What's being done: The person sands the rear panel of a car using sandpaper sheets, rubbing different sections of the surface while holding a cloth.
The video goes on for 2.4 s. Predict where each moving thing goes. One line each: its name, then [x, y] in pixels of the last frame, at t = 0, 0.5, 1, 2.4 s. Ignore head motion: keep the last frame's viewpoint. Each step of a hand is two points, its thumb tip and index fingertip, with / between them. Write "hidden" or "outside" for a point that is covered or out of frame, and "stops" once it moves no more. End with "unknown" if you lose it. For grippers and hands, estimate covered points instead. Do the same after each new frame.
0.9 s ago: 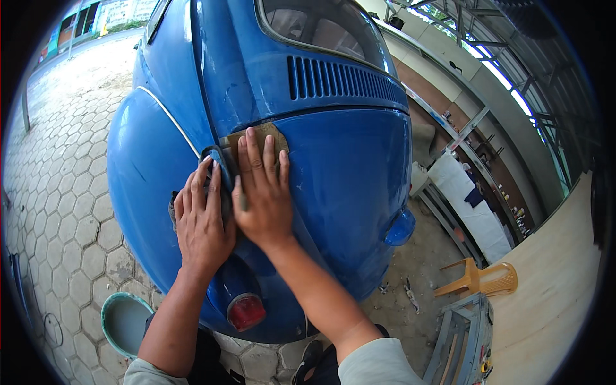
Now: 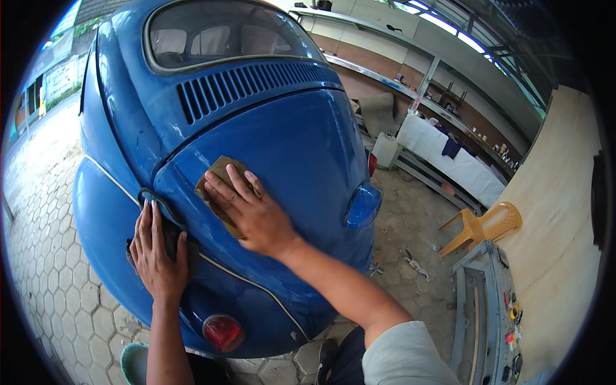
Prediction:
brown sandpaper sheet: [223, 193] [266, 149] [335, 112] [328, 214]
right hand: [231, 215]/[216, 175] [251, 181]/[258, 141] [322, 118]/[331, 105] [308, 224]/[321, 191]

